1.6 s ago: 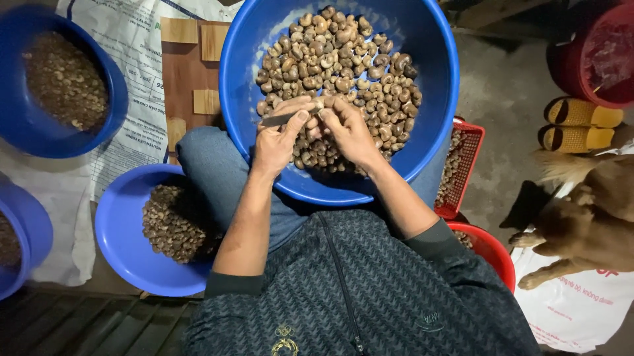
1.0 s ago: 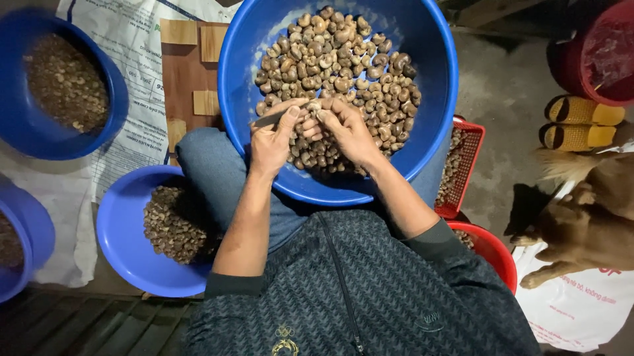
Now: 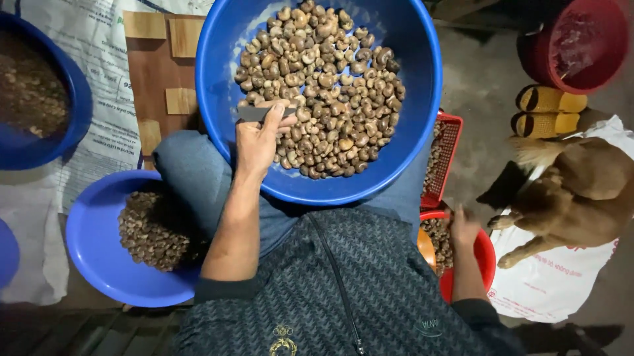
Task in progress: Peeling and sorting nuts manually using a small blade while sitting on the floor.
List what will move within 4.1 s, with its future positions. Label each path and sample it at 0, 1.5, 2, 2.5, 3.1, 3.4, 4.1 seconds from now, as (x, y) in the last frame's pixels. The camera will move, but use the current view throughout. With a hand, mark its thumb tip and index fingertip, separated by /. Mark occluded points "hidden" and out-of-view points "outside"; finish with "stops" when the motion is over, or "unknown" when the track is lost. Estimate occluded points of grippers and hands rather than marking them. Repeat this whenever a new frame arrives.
small metal blade: (262, 114) (276, 122) (268, 122) (264, 121) (252, 117) (247, 116) (253, 119)
cashew nut: hidden (313, 121) (359, 125) hidden hidden hidden hidden
left hand: (278, 106)/(286, 102) (294, 119)/(301, 112) (285, 113)/(295, 108) (280, 112)/(291, 107) (266, 111)/(275, 103) (261, 106)/(274, 101) (273, 107)/(276, 101)
right hand: (449, 204)/(455, 207) (315, 126)/(315, 120) (367, 124)/(363, 112) (449, 217)/(457, 222) (416, 113)/(416, 97) (326, 106)/(324, 93) (291, 117)/(288, 98)

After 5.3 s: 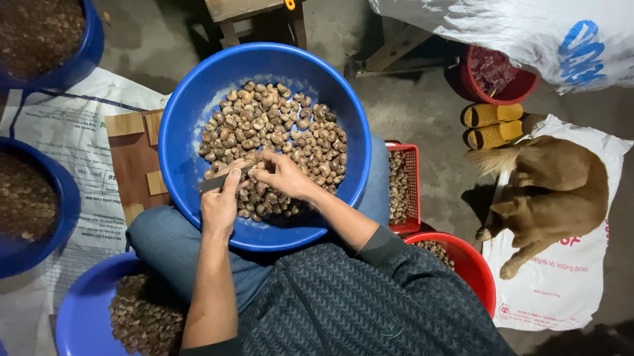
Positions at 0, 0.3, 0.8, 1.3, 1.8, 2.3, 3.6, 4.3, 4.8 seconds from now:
right hand: (256, 175)/(251, 163) (255, 177)/(250, 162) (261, 176)/(260, 170) (263, 179)/(258, 164) (261, 175)/(255, 155) (264, 166)/(256, 152) (259, 167)/(254, 157) (258, 172)/(256, 153) (259, 169)/(258, 149)

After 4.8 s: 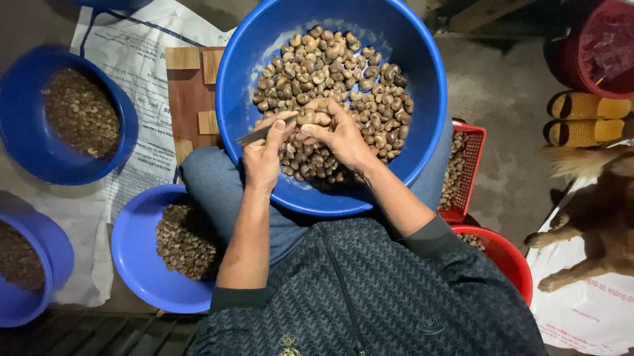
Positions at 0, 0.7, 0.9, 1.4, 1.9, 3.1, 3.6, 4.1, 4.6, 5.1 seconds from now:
cashew nut: (305, 119) (305, 122) (308, 120) (308, 121) (308, 121) (306, 124) (394, 123) hidden hidden hidden
right hand: (306, 126)/(308, 103) (305, 130)/(301, 106) (307, 129)/(304, 107) (308, 131)/(309, 111) (303, 132)/(311, 114) (303, 133)/(311, 114) (386, 131)/(399, 110) (469, 243)/(483, 245) (467, 137)/(474, 124) (344, 104)/(341, 95)

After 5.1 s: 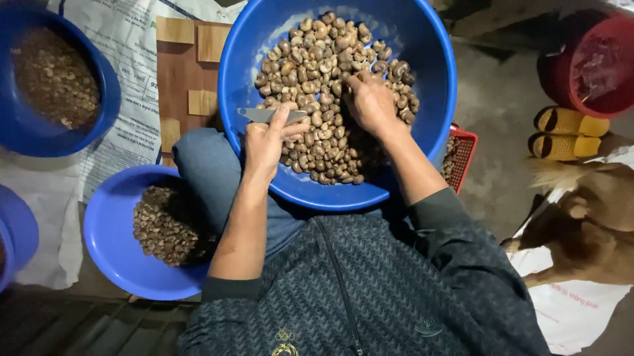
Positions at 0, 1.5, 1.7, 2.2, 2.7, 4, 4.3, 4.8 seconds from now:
left hand: (282, 107)/(294, 105) (298, 110)/(307, 103) (298, 111)/(307, 105) (299, 114)/(309, 110) (301, 116)/(309, 111) (300, 112)/(303, 105) (291, 111)/(298, 107) (289, 110)/(295, 105)
right hand: (350, 95)/(348, 85) (313, 118)/(313, 98) (314, 118)/(314, 98) (313, 122)/(316, 100) (312, 124)/(315, 101) (312, 123)/(316, 99) (311, 124)/(309, 100) (311, 119)/(310, 105)

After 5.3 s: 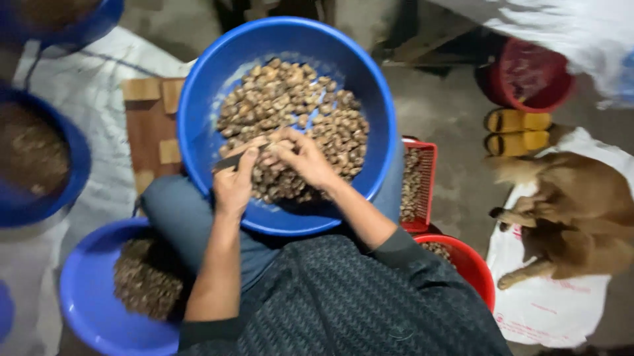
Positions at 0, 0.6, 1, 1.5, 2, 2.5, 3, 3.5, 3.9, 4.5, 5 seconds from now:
small metal blade: (234, 160) (240, 160) (239, 159) (232, 151) (213, 143) (213, 135) (208, 133) (241, 143) (240, 146) (245, 144) (238, 143)
cashew nut: (269, 145) (273, 145) (273, 147) (434, 166) hidden hidden hidden hidden hidden hidden hidden
left hand: (254, 153)/(257, 147) (261, 151)/(265, 144) (255, 150)/(261, 144) (244, 140)/(257, 138) (216, 133)/(235, 127) (226, 127)/(235, 118) (224, 126)/(233, 117) (262, 137)/(270, 131) (267, 137)/(274, 133) (270, 138)/(276, 134) (260, 138)/(267, 132)
right hand: (275, 149)/(271, 138) (275, 149)/(275, 139) (276, 152)/(277, 142) (435, 163)/(444, 164) (445, 266)/(454, 270) (438, 161)/(445, 150) (272, 142)/(266, 134) (279, 142)/(278, 125) stops

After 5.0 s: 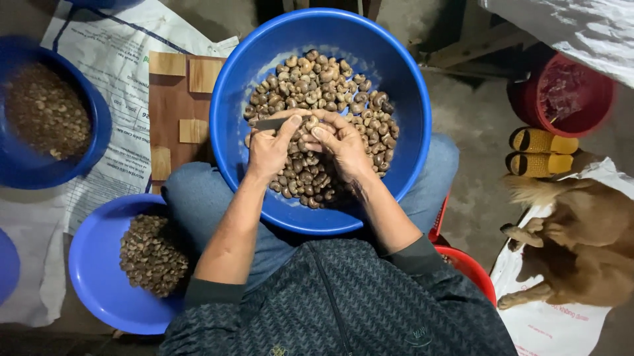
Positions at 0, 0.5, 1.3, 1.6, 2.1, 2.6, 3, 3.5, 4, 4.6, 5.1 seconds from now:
right hand: (317, 129)/(316, 112) (318, 126)/(327, 112) (313, 129)/(327, 121) (308, 131)/(323, 121) (307, 134)/(317, 128) (312, 130)/(312, 124) (313, 129)/(314, 122) (314, 127)/(316, 121) (317, 127)/(320, 122) (454, 208)/(463, 210) (472, 237)/(481, 239)

